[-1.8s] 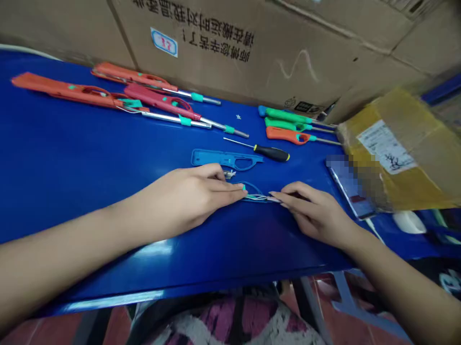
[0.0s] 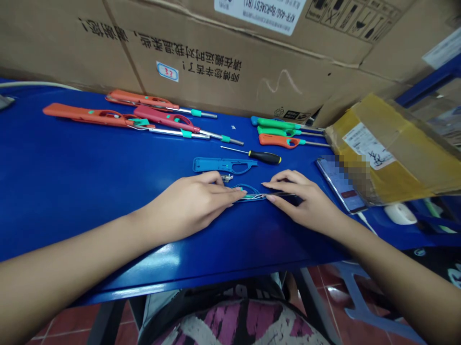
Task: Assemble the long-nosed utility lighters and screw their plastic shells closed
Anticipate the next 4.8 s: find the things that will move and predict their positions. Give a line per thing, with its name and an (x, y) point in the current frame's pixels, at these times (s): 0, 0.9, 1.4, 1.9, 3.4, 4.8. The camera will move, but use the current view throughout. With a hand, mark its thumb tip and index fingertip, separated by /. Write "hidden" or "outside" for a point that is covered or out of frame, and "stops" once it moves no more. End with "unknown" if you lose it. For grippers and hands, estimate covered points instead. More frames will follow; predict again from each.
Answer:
blue lighter body with metal nozzle: (249, 196) (247, 195) (247, 195) (246, 196) (234, 191) (236, 188)
clear gas tank with valve: (225, 178) (225, 178) (225, 178) (225, 178) (217, 173) (222, 176)
left hand: (231, 203)/(247, 196) (232, 203)/(247, 194) (232, 205)/(246, 198) (232, 203)/(245, 192) (217, 178)/(215, 174) (221, 183)/(222, 180)
right hand: (271, 196)/(262, 188) (259, 195)/(257, 195) (260, 198)/(256, 202) (253, 199)/(257, 198) (244, 195)/(244, 194) (250, 188)/(249, 193)

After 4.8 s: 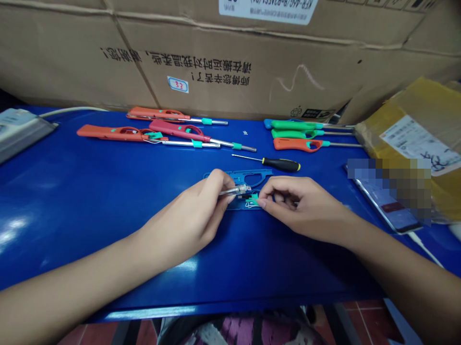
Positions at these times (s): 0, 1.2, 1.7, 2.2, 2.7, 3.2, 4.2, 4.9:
left hand: (231, 200)/(232, 195) (236, 194)/(244, 188) (239, 200)/(245, 193) (240, 199)/(245, 195) (243, 202)/(246, 197) (243, 199)/(245, 189) (239, 202)/(246, 193) (239, 204)/(249, 195)
right hand: (264, 203)/(263, 209) (262, 200)/(257, 203) (258, 198)/(259, 205) (257, 196)/(259, 204) (258, 200)/(259, 207) (259, 194)/(259, 202) (260, 199)/(258, 204) (260, 199)/(259, 207)

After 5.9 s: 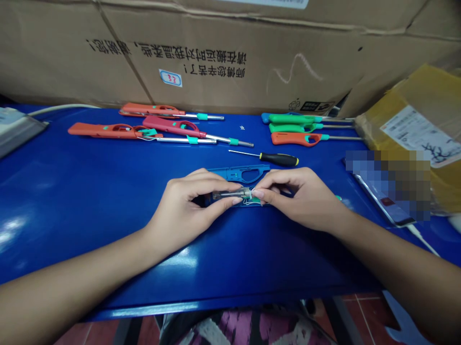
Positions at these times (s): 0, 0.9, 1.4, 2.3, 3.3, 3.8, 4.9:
clear gas tank with valve: (227, 194) (225, 196) (218, 202) hidden hidden hidden hidden
left hand: (239, 200)/(242, 189) (237, 201)/(242, 192) (222, 206)/(232, 196) (237, 211)/(248, 204) (237, 208)/(250, 205) (239, 208)/(251, 205) (237, 214)/(253, 207)
right hand: (253, 191)/(254, 199) (247, 202)/(244, 190) (241, 204)/(237, 200) (267, 191)/(270, 197) (269, 200)/(269, 203) (265, 202)/(267, 206) (269, 197)/(271, 200)

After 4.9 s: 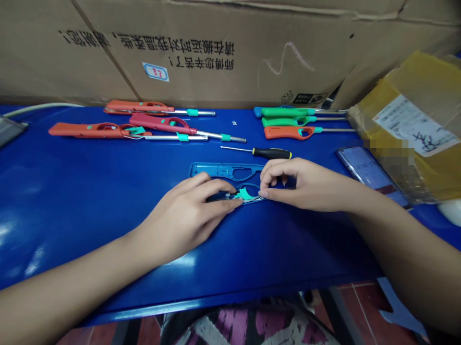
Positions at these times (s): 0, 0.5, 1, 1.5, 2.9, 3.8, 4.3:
blue plastic shell cover: (227, 172) (227, 172) (227, 172) (227, 172) (242, 178) (240, 194) (240, 196)
left hand: (230, 211)/(246, 204) (229, 210)/(245, 205) (230, 212)/(247, 203) (230, 211)/(248, 202) (223, 182)/(235, 170) (227, 206)/(239, 187) (227, 212)/(236, 193)
right hand: (261, 193)/(264, 195) (263, 194)/(265, 196) (267, 193)/(265, 196) (268, 195)/(261, 192) (278, 176)/(279, 178) (290, 191)/(275, 185) (281, 199)/(281, 198)

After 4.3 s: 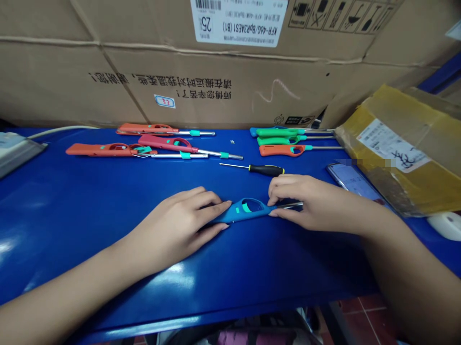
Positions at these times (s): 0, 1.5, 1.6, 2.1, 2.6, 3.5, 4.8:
blue lighter body with metal nozzle: (243, 214) (238, 218) (240, 218) (235, 212) (238, 213) (238, 201) (240, 194)
blue plastic shell cover: (238, 210) (234, 214) (237, 214) (232, 207) (235, 210) (235, 198) (237, 191)
left hand: (224, 225)/(233, 207) (227, 225)/(234, 215) (228, 227)/(236, 219) (229, 194)/(232, 210) (230, 226)/(237, 208) (219, 212)/(225, 197) (212, 203)/(223, 191)
right hand: (274, 213)/(274, 212) (248, 220)/(244, 211) (246, 219)/(245, 214) (242, 228)/(233, 195) (247, 219)/(242, 204) (270, 201)/(262, 197) (270, 195)/(267, 186)

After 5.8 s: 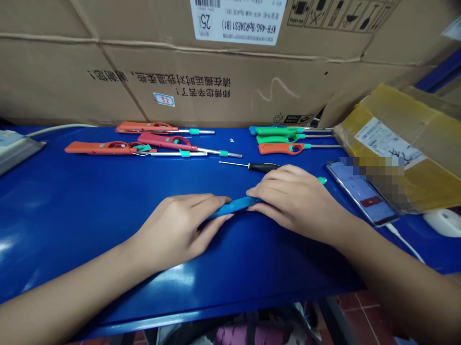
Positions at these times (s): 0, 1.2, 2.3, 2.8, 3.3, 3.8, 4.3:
blue lighter body with metal nozzle: (236, 206) (227, 207) (232, 187) (245, 206) (254, 211) (249, 208) (249, 208)
blue plastic shell cover: (234, 204) (221, 207) (229, 185) (240, 204) (247, 211) stops
black and yellow screwdriver: (256, 167) (256, 167) (256, 167) (256, 167) (259, 165) (266, 155) (281, 145)
left hand: (225, 219)/(232, 206) (229, 215)/(218, 233) (211, 181)/(218, 179) (235, 214)/(237, 196) (234, 216)/(236, 203) (229, 212)/(236, 202) (233, 223)/(235, 205)
right hand: (253, 207)/(250, 197) (261, 206)/(254, 203) (266, 187)/(269, 184) (241, 214)/(237, 200) (266, 172)/(264, 162) (268, 160)/(265, 159) (293, 140)/(287, 141)

